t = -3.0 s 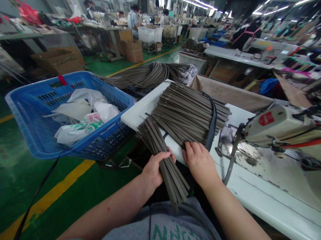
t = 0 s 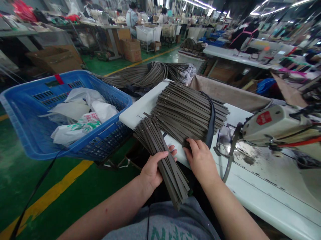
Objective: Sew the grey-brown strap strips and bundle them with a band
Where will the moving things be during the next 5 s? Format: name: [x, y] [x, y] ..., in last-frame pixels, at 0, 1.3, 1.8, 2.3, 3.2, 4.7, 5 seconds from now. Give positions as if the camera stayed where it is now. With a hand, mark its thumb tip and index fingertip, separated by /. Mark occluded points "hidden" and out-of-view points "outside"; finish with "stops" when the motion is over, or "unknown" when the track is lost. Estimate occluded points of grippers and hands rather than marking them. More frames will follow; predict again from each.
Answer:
right hand: [185, 147]/[186, 140] [178, 157]/[180, 160] [185, 144]/[183, 144] [183, 146]/[181, 144] [188, 144]/[189, 135] [184, 147]/[183, 142] [185, 147]/[183, 143]

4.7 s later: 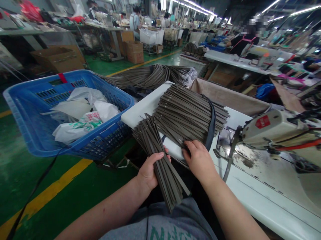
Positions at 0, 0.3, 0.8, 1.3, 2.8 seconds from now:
bundle of grey-brown strap strips: [160, 161] [160, 160] [160, 160] [158, 159] outside
left hand: [164, 153]/[165, 148] [163, 153]/[164, 149] [164, 151]/[166, 148] [164, 152]/[165, 151] [268, 225]/[273, 224]
right hand: [185, 148]/[183, 143] [185, 149]/[183, 145] [182, 152]/[177, 147] [173, 170]/[165, 158] outside

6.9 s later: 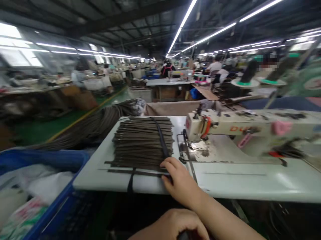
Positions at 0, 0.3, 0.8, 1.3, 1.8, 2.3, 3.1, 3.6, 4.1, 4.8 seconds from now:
bundle of grey-brown strap strips: hidden hidden hidden [132, 174] [141, 188] [140, 192] [134, 196] [136, 201] [136, 200] [132, 199]
left hand: outside [158, 203]/[160, 203] [144, 194]/[144, 186] [140, 176]/[141, 174] [142, 179]/[141, 176] [141, 179]/[140, 176] [133, 177]/[134, 180] [134, 184]/[137, 182] [135, 185]/[137, 182] [137, 181]/[137, 184]
right hand: [166, 177]/[160, 168] [153, 179]/[151, 159] [155, 172]/[151, 169] [151, 177]/[148, 176] [154, 171]/[150, 170] [156, 158]/[154, 156] [155, 172]/[152, 166] [155, 172]/[153, 168] [153, 175]/[153, 174] [143, 187]/[150, 189]

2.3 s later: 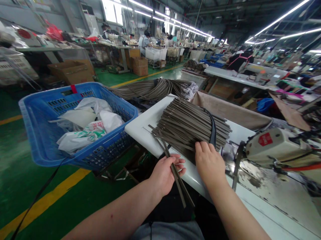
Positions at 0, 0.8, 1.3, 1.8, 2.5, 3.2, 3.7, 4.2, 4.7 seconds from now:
bundle of grey-brown strap strips: [173, 168] [168, 167] [167, 171] [167, 171] [167, 168] [168, 169] [169, 172] [170, 172] [165, 170]
left hand: [178, 158]/[178, 156] [173, 153]/[173, 156] [170, 158]/[173, 158] [170, 159]/[173, 158] [180, 159]/[174, 161] [178, 159]/[173, 160] [177, 155]/[173, 164] [179, 157]/[172, 166] [171, 153]/[170, 162]
right hand: [198, 150]/[195, 148] [189, 161]/[188, 154] [189, 161]/[187, 157] [187, 162]/[187, 161] [183, 167]/[184, 173] [180, 171]/[183, 171] [181, 168]/[181, 171] [182, 167]/[180, 175] [187, 162]/[187, 159]

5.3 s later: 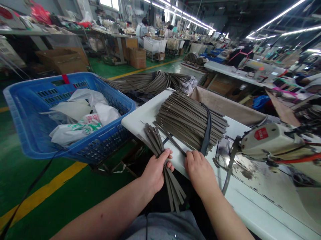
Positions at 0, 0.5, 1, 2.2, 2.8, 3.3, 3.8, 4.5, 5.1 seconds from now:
left hand: [171, 148]/[170, 152] [172, 148]/[170, 152] [169, 150]/[169, 151] [181, 151]/[174, 153] [177, 150]/[175, 150] [175, 152]/[174, 150] [173, 150]/[172, 152] stops
right hand: [188, 159]/[187, 157] [187, 151]/[189, 143] [188, 152]/[187, 147] [180, 155]/[182, 161] [180, 159]/[174, 162] [183, 153]/[180, 159] [182, 159]/[182, 157] [182, 161]/[181, 159] [180, 160]/[177, 163]

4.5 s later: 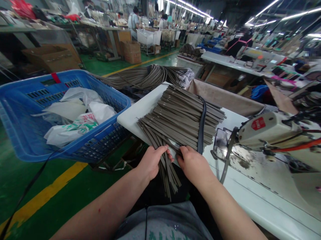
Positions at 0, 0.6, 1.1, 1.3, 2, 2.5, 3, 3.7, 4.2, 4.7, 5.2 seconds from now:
right hand: [180, 155]/[179, 154] [178, 154]/[175, 157] [182, 146]/[183, 140] [184, 148]/[182, 139] [178, 153]/[176, 155] [181, 151]/[178, 157] [181, 150]/[180, 148] [185, 149]/[183, 144] [185, 148]/[181, 148] [179, 159]/[176, 158] [178, 159]/[177, 162]

